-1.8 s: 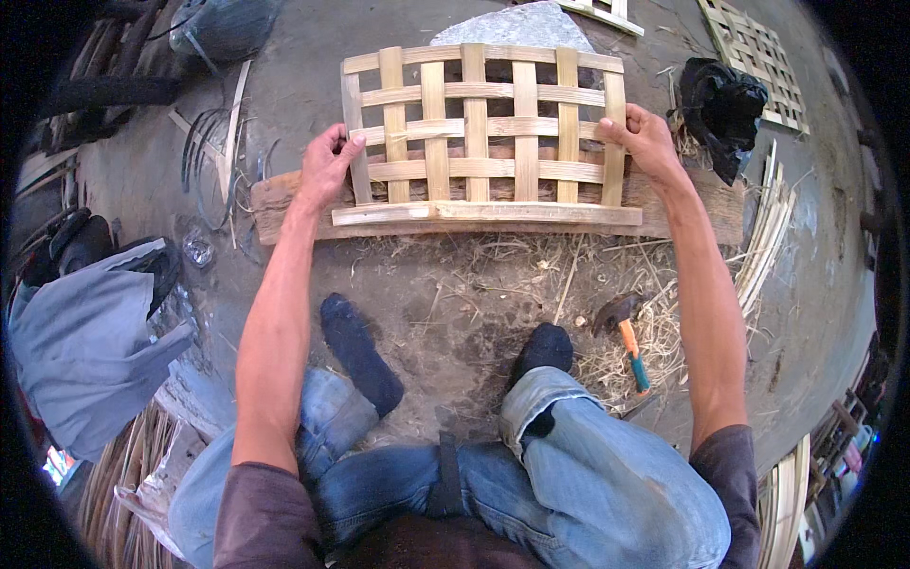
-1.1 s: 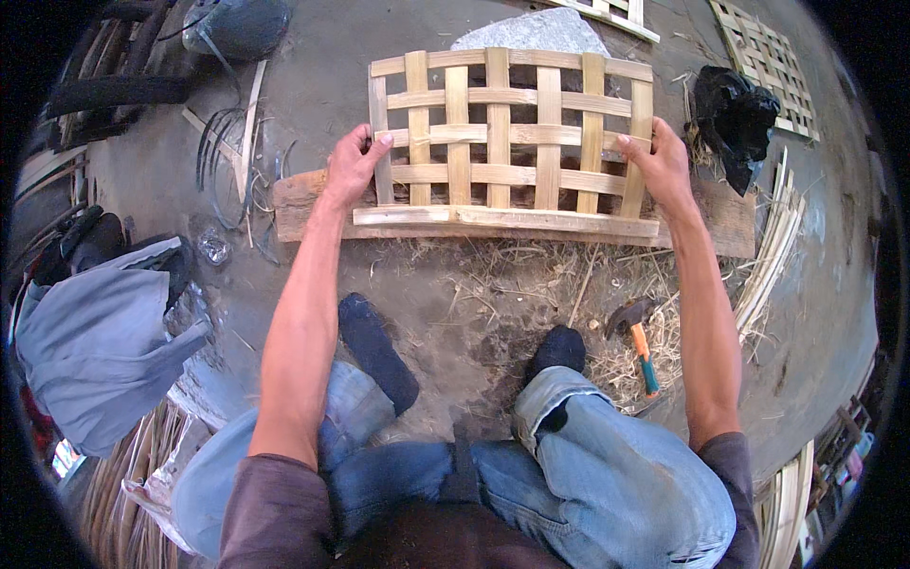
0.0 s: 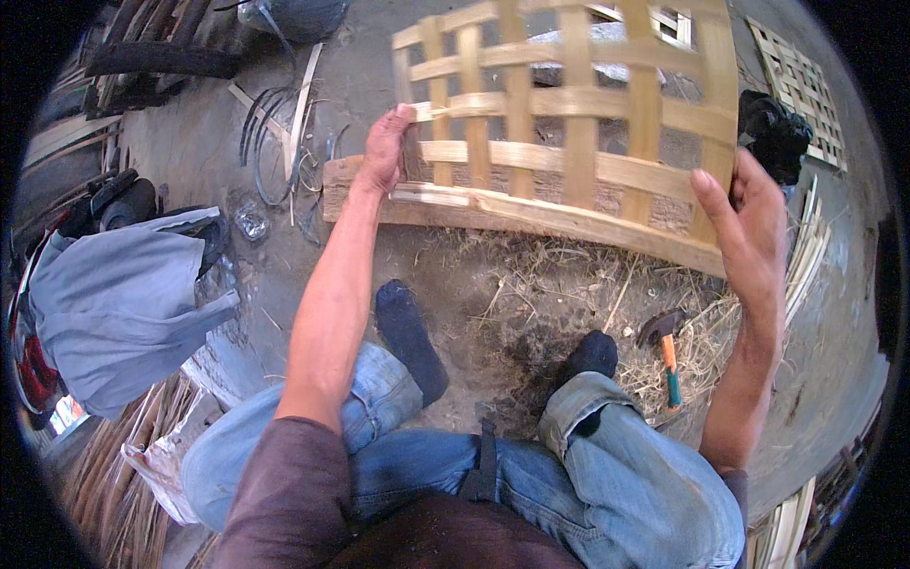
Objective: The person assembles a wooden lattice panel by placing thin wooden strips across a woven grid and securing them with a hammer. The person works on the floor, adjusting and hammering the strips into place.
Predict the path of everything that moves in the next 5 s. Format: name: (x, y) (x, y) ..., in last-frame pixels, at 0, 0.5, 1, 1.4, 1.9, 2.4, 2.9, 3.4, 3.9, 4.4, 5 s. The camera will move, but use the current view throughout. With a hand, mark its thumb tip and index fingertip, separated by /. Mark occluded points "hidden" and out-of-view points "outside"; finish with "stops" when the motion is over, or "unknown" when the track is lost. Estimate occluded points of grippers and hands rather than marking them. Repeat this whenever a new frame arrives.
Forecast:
woven bamboo lattice panel: (562, 125) (609, 104) (606, 255) (591, 250) (606, 254) (605, 255) (606, 256) (604, 256) stops
claw hammer with orange and green handle: (668, 353) (668, 353) (668, 353) (668, 353) (667, 362) (706, 415) (741, 266) (725, 256) (722, 234) (722, 244) (719, 259)
left hand: (409, 107)/(423, 118) (439, 114)/(432, 99) (470, 244)/(489, 240) (535, 137)/(548, 131) (650, 172)/(643, 161) (675, 194)/(675, 180) (672, 199)/(668, 181) (657, 195)/(654, 179) (652, 185)/(647, 171) stops
right hand: (686, 174)/(693, 158) (774, 220)/(765, 207) (702, 288)/(706, 281) (691, 284)/(693, 279) (655, 372)/(670, 358) (693, 432)/(700, 424) (722, 274)/(727, 270) (708, 267)/(716, 255) (704, 242)/(712, 239) (705, 251)/(709, 251) (703, 262)/(703, 264)

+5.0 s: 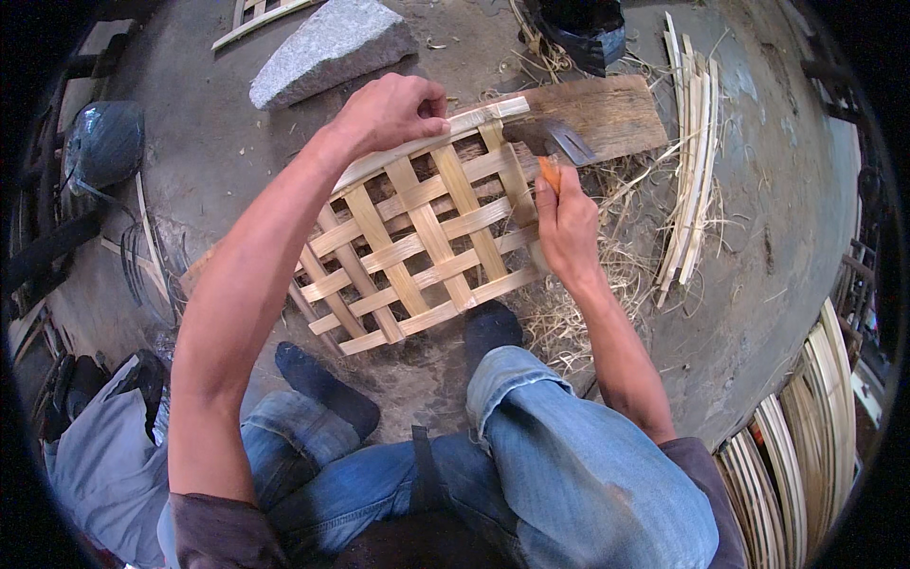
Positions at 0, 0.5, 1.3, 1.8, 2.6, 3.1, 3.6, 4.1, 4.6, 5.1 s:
claw hammer with orange and green handle: (550, 166) (544, 133) (520, 141) (518, 140) (513, 121) (514, 122) (502, 127) (504, 126) (495, 135) (494, 132)
right hand: (540, 177)/(546, 177) (534, 152)/(547, 145) (524, 154)/(533, 151) (517, 162)/(527, 155) (522, 142)/(542, 136) (522, 144)/(545, 141) (515, 144)/(540, 141) stops

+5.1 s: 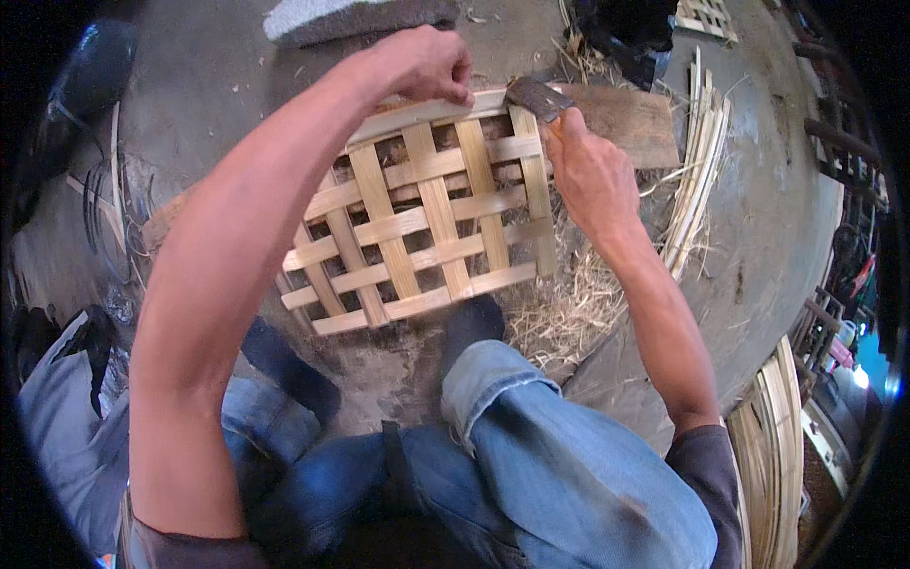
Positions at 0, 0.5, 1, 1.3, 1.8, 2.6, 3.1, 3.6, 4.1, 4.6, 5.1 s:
woven bamboo lattice panel: (419, 212) (413, 211) (421, 211) (416, 213) (403, 215) (404, 212) (398, 216) (399, 217) (395, 220) (412, 212) (399, 223)
claw hammer with orange and green handle: (550, 117) (556, 111) (551, 116) (548, 110) (538, 110) (545, 105) (469, 110) (488, 107) (450, 109) (491, 94) (478, 111)
left hand: (467, 103)/(449, 86) (441, 87)/(424, 80) (465, 109)/(456, 89) (466, 107)/(456, 84) (387, 113)/(371, 102) (379, 118)/(368, 102) (380, 120)/(363, 109) (385, 121)/(364, 111) (379, 121)/(360, 109) (400, 114)/(381, 99) (378, 121)/(359, 111)
right hand: (550, 132)/(572, 135) (550, 130)/(573, 133) (552, 136)/(573, 135) (545, 133)/(565, 130) (538, 132)/(554, 124) (537, 126)/(561, 125) (467, 135)/(492, 120) (487, 129)/(496, 104) (452, 130)/(468, 107) (496, 112)/(515, 95) (477, 126)/(486, 108)

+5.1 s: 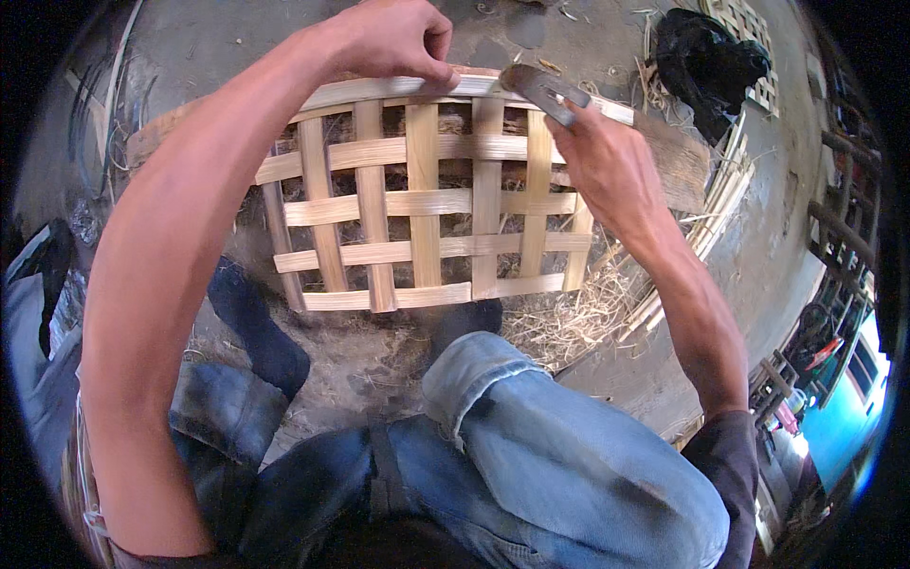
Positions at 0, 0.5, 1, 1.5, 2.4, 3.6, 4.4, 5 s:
woven bamboo lattice panel: (434, 191) (436, 187) (434, 186) (428, 185) (424, 183) stops
claw hammer with orange and green handle: (555, 102) (555, 92) (567, 92) (567, 106) (446, 84) (391, 80) (463, 63) (432, 78)
left hand: (446, 76)/(423, 59) (447, 80)/(423, 59) (443, 80)/(417, 58) (445, 81)/(421, 61) (337, 94)/(322, 61) (336, 93)/(329, 62) (341, 97)/(331, 66) (339, 94)/(320, 66)
right hand: (551, 116)/(560, 102) (544, 116)/(570, 111) (558, 115)/(569, 104) (557, 132)/(572, 116) (457, 109)/(460, 81) (403, 91)/(428, 62) (459, 107)/(467, 77) (442, 93)/(451, 79)

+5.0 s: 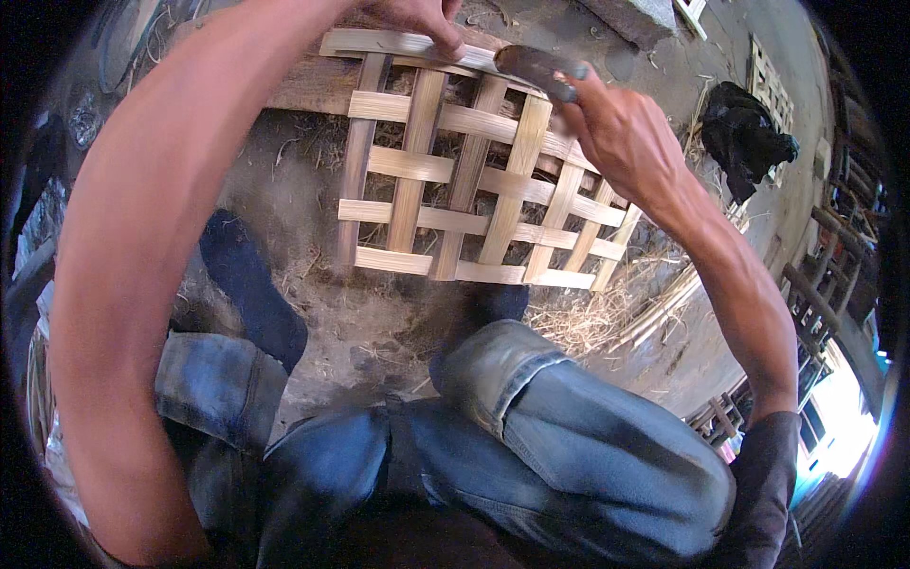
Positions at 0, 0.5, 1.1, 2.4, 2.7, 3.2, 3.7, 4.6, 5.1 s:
claw hammer with orange and green handle: (550, 78) (558, 64) (555, 73) (548, 69) (577, 65) (552, 68) (557, 65) (454, 35) outside
left hand: (445, 56)/(423, 22) (446, 53)/(425, 23) (447, 53)/(423, 22) (439, 59)/(415, 25) (441, 56)/(423, 24) (441, 51)/(421, 20) (445, 53)/(431, 20) (347, 42)/(337, 8) (349, 41)/(338, 9)
right hand: (559, 95)/(563, 85) (559, 88)/(554, 56) (547, 96)/(564, 84) (560, 97)/(564, 85) (578, 89)/(587, 78) (554, 94)/(566, 83) (557, 92)/(558, 78) (465, 60)/(472, 44) (395, 12)/(423, 3)

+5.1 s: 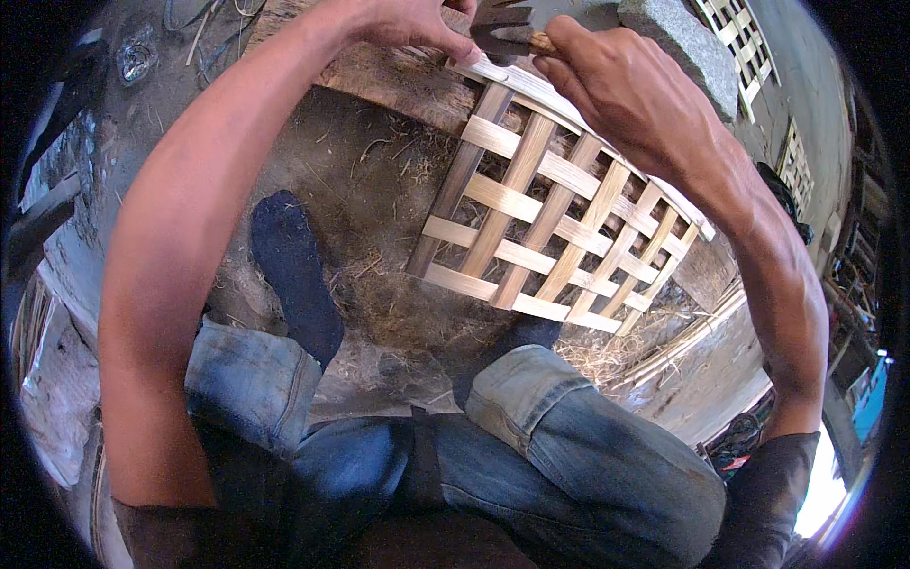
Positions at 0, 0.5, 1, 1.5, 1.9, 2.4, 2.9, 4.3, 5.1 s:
claw hammer with orange and green handle: (529, 38) (509, 22) (566, 72) (559, 62) (560, 56) (555, 68) (551, 64) (555, 67) (547, 61)
left hand: (462, 58)/(451, 20) (451, 50)/(448, 20) (466, 61)/(450, 22) (464, 55)/(448, 18) (480, 64)/(445, 20) (471, 60)/(449, 21) (472, 58)/(452, 19) (485, 65)/(452, 18) (483, 64)/(456, 17)
right hand: (543, 58)/(562, 55) (524, 63)/(541, 48) (569, 93)/(572, 82) (563, 97)/(583, 91) (566, 88)/(583, 79) (561, 91)/(573, 83) (548, 83)/(569, 77) (561, 95)/(563, 80) (562, 76)/(579, 86)

